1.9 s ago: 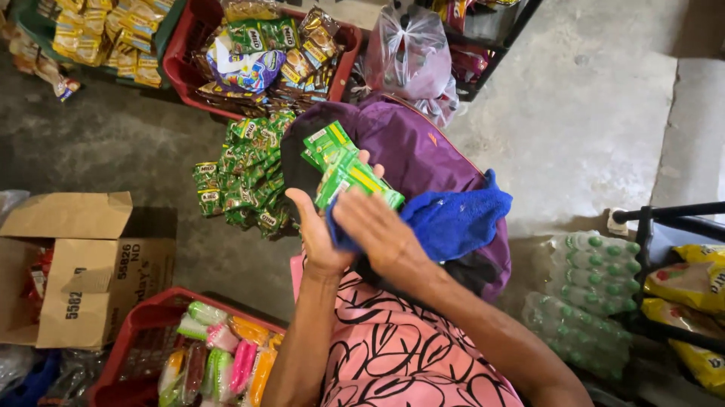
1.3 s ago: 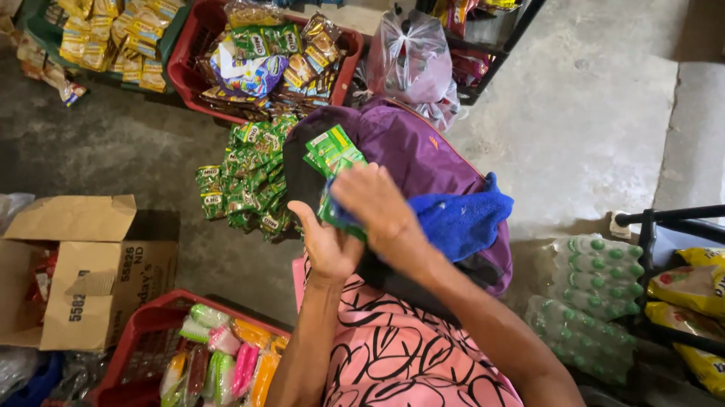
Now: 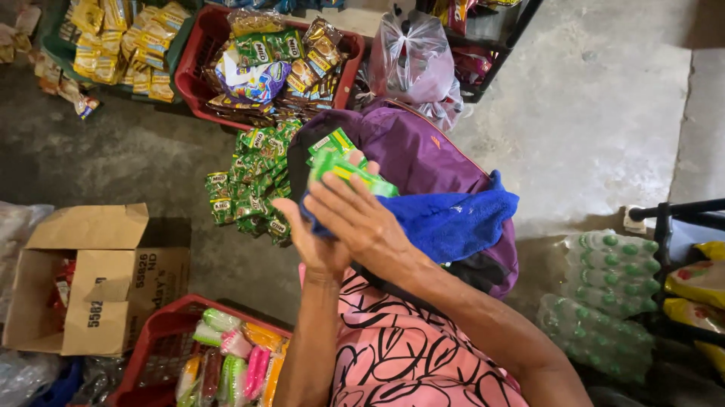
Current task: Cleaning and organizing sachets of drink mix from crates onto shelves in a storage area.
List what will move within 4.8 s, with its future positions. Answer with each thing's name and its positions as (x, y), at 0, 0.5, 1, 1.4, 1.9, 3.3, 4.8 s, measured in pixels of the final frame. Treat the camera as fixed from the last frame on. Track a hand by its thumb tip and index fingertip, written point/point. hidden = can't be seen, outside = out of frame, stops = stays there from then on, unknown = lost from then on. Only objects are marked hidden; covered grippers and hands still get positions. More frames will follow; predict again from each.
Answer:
green Milo sachet strip: (353, 177) (315, 186) (330, 192) (334, 179) (320, 161) (325, 175) (331, 179)
left hand: (273, 208)/(316, 181) (247, 200)/(300, 147) (261, 198)/(315, 158) (263, 181)/(322, 142) (297, 177)/(334, 145) (308, 178)/(342, 158) (269, 175)/(321, 139)
right hand: (333, 221)/(305, 202) (377, 212)/(341, 185) (362, 168)/(334, 143) (372, 184)/(369, 166) (353, 203)/(326, 193) (357, 181)/(342, 149) (338, 244)/(326, 224)

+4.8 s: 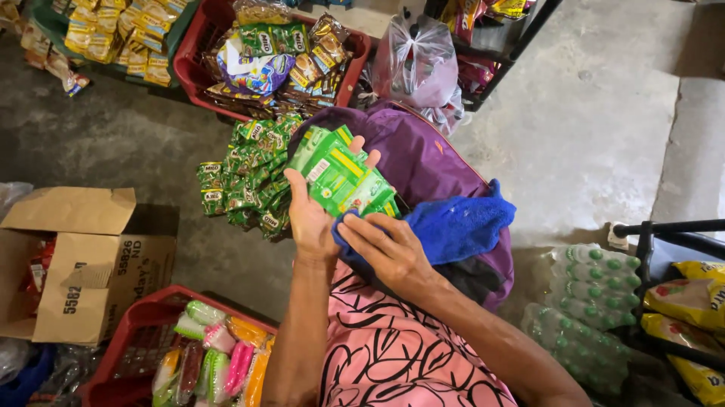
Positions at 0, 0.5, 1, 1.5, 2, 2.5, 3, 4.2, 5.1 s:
blue cleaning cloth: (451, 227) (445, 232) (446, 229) (448, 229) (464, 226) (457, 232) (464, 230) (464, 230) (473, 227)
green Milo sachet strip: (343, 181) (343, 178) (343, 179) (346, 181) (355, 191) (342, 180) (348, 179) (343, 186) (360, 193)
left hand: (283, 172)/(337, 140) (285, 187)/(339, 167) (277, 183)/(324, 160) (275, 181)/(335, 144) (294, 181)/(347, 154) (289, 169)/(337, 137) (284, 169)/(349, 137) (302, 192)/(360, 163) (292, 180)/(364, 151)
right hand: (348, 246)/(337, 225) (342, 224)/(311, 209) (363, 228)/(325, 218) (369, 236)/(330, 223) (398, 186)/(395, 166) (381, 226)/(353, 212) (372, 229)/(355, 219) (377, 208)/(351, 182) (391, 187)/(365, 175)

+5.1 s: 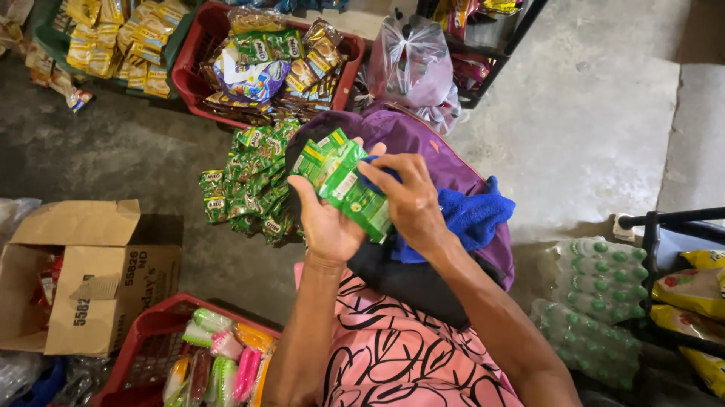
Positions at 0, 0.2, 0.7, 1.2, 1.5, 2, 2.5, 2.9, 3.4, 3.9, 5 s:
blue cleaning cloth: (464, 218) (453, 212) (443, 215) (469, 215) (458, 216) (440, 218) (437, 219) (455, 220) (459, 219) (466, 216) (455, 216)
green Milo sachet strip: (351, 190) (346, 166) (351, 166) (357, 184) (332, 169) (352, 173) (343, 187) (347, 189) (348, 188) (359, 188) (369, 180)
left hand: (282, 180)/(352, 148) (274, 171)/(342, 131) (268, 170)/(329, 121) (309, 187)/(352, 153) (326, 173)/(367, 146) (306, 186)/(366, 155) (282, 178)/(343, 145) (300, 184)/(353, 154) (304, 184)/(357, 149) (295, 167)/(356, 138) (331, 168)/(372, 139)
right hand: (381, 182)/(354, 171) (362, 214)/(343, 201) (358, 229)/(353, 212) (396, 176)/(397, 152) (383, 213)/(359, 191) (373, 221)/(341, 204) (365, 256)/(348, 234) (378, 190)/(351, 179) (389, 189)/(358, 174) (416, 191)/(412, 165) (399, 223)/(377, 206)

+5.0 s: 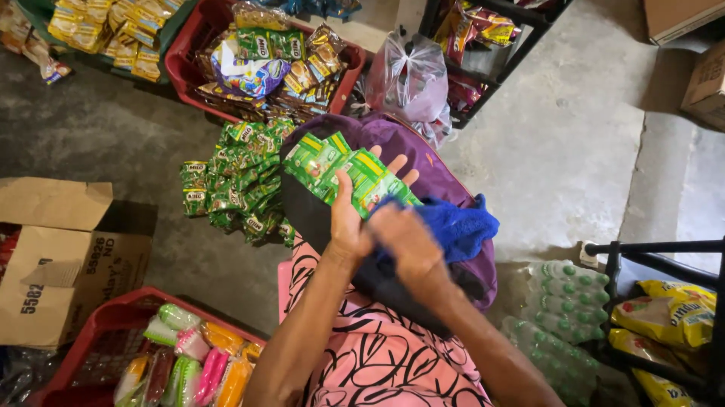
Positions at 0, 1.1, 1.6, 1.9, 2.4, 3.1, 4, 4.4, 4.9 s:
blue cleaning cloth: (451, 230) (467, 231) (460, 228) (459, 225) (478, 231) (466, 225) (458, 255) (473, 240) (492, 264)
green Milo sachet strip: (368, 187) (371, 204) (370, 195) (366, 186) (372, 186) (375, 197) (540, 10) hidden hidden
green Milo sachet strip: hidden hidden hidden hidden hidden hidden (430, 248) (404, 243) (394, 241)
left hand: (334, 171)/(375, 148) (335, 187)/(396, 173) (325, 183)/(386, 164) (298, 178)/(366, 146) (310, 177)/(356, 143) (358, 193)/(394, 182) (510, 27)/outside (309, 208)/(339, 185) (311, 215)/(303, 225)
right hand: (396, 231)/(376, 212) (414, 211)/(382, 183) (412, 217)/(370, 195) (422, 235)/(381, 215) (437, 220)/(405, 188) (419, 223)/(391, 196) (460, 250)/(452, 227) (465, 272)/(464, 253) (502, 290)/(498, 260)

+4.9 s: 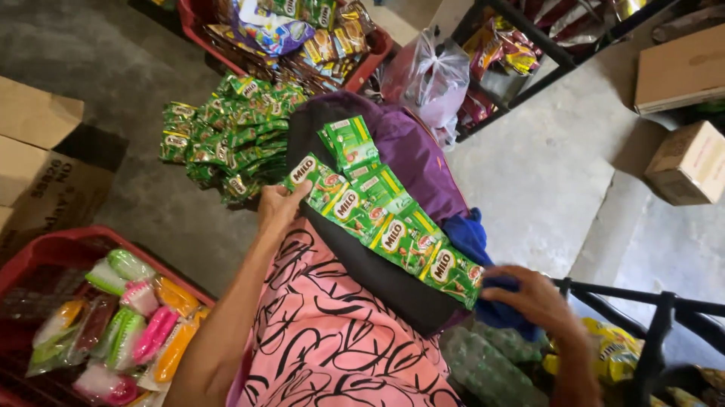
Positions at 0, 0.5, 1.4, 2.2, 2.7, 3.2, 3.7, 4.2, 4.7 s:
blue cleaning cloth: (481, 271) (610, 310) (400, 236) (424, 250) (404, 240) (423, 242) (437, 257) stops
green Milo sachet strip: (383, 230) (381, 222) (349, 185) (373, 175) (344, 172) (338, 166) (343, 156) (344, 144) (346, 138)
left hand: (307, 184)/(294, 192) (321, 174)/(310, 171) (321, 165)/(346, 148) (310, 159)/(338, 128) (305, 157)/(340, 129) (292, 156)/(330, 126) (282, 132)/(332, 106) (325, 132)/(359, 124) (308, 124)/(363, 119)
right hand: (487, 297)/(487, 269) (677, 225)/(679, 219) (387, 151)/(394, 134) (351, 169)/(336, 154) (350, 156)/(341, 133) (340, 170)/(343, 135) (364, 170)/(368, 141) (355, 182)/(359, 156) (346, 189)/(353, 155)

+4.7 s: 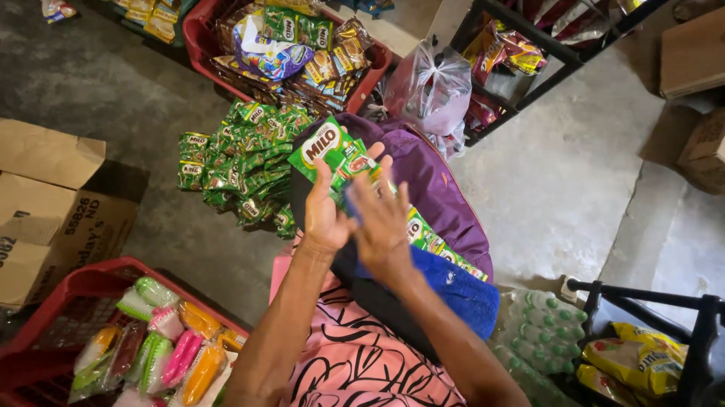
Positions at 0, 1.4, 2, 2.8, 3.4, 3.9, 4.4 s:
green Milo sachet strip: (346, 167) (360, 178) (365, 199) (373, 186) (365, 170) (370, 193) (351, 187)
left hand: (306, 158)/(361, 148) (317, 164)/(376, 152) (316, 178)/(364, 151) (318, 167)/(381, 160) (308, 161)/(359, 140) (294, 168)/(354, 139) (279, 161)/(340, 132)
right hand: (349, 219)/(353, 184) (358, 235)/(348, 206) (396, 193)/(404, 158) (353, 207)/(359, 191) (350, 211)/(353, 194) (354, 227)/(342, 214) (389, 215)/(375, 201)

